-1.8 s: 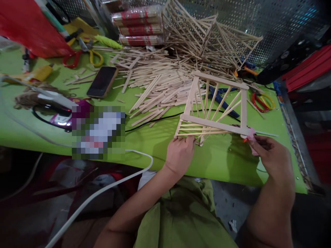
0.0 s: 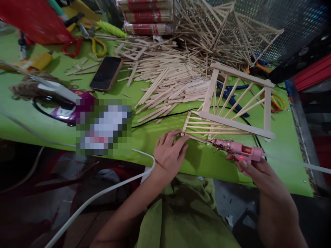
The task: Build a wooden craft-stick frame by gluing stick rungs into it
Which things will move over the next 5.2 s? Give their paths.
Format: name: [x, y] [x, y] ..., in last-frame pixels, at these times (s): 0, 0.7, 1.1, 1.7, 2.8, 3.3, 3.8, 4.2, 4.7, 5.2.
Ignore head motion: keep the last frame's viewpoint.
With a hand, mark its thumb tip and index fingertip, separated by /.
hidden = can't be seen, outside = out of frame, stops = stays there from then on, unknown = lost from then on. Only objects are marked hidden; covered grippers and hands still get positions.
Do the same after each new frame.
wooden craft-stick frame: [231, 105] [236, 106] [237, 106] [237, 106] [237, 106] [237, 106] [233, 108] [231, 107] [229, 107] [221, 106]
pink hot glue gun: [242, 152] [238, 152] [238, 152] [237, 152] [237, 153] [237, 155] [257, 149] [274, 144] [259, 147] [260, 139]
left hand: [184, 143]/[188, 137] [183, 145]/[190, 137] [183, 145]/[189, 137] [183, 146]/[189, 137] [183, 146]/[189, 137] [184, 145]/[189, 138] [183, 146]/[189, 138] [184, 146]/[191, 135] [193, 143]/[198, 139] [197, 138]/[199, 135]
right hand: [236, 160]/[227, 156] [230, 161]/[225, 157] [230, 162]/[226, 158] [228, 162]/[226, 160] [228, 161]/[220, 148] [229, 163]/[225, 161] unknown

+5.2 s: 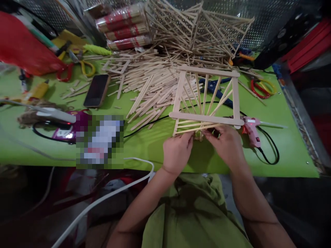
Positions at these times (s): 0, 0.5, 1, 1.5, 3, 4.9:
wooden craft-stick frame: [206, 102] [194, 101] [186, 99] [187, 98] [187, 97] hidden
right hand: [204, 130]/[204, 130] [204, 129]/[202, 131] [204, 130]/[202, 132] [204, 130]/[202, 132] [206, 132]/[202, 133] [254, 137]/[258, 131]

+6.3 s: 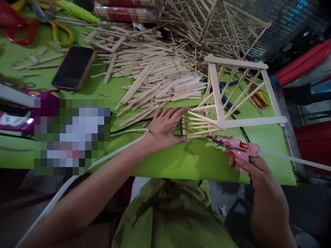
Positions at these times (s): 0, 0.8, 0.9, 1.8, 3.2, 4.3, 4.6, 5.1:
wooden craft-stick frame: [233, 99] [236, 96] stops
pink hot glue gun: [240, 148] [225, 157] [225, 159] [226, 160] stops
right hand: [234, 157]/[229, 157] [227, 167]/[223, 155] [227, 169]/[223, 157] [230, 170]/[225, 158] [230, 168]/[224, 156] [229, 168]/[225, 157] [230, 166]/[225, 156] [230, 165]/[225, 155]

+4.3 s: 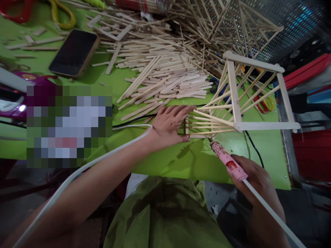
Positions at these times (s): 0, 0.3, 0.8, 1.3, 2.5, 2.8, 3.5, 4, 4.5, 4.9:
right hand: [230, 170]/[227, 159] [231, 169]/[227, 158] [232, 167]/[226, 157] [230, 166]/[226, 158] stops

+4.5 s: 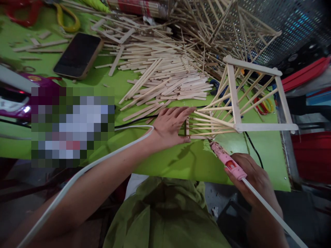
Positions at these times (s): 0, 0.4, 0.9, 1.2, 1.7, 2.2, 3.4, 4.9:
pink hot glue gun: [228, 161] [228, 161] [230, 162] [229, 161] [227, 160] [231, 162] [228, 161] [235, 161]

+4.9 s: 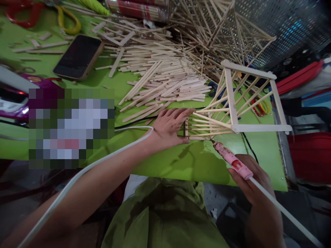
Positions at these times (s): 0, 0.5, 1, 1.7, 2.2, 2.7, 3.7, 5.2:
wooden craft-stick frame: [242, 101] [242, 103] [238, 105] [236, 106] [237, 106] [237, 105] [241, 103] [241, 103]
pink hot glue gun: [233, 161] [240, 157] [237, 150] [238, 152] [238, 153] [235, 158] [228, 162] [229, 159]
right hand: [231, 167]/[229, 161] [232, 165]/[228, 155] [231, 157]/[224, 148] [232, 160]/[224, 153] [231, 162]/[225, 151] [227, 164]/[223, 155] [228, 167]/[225, 160] [228, 165]/[228, 159]

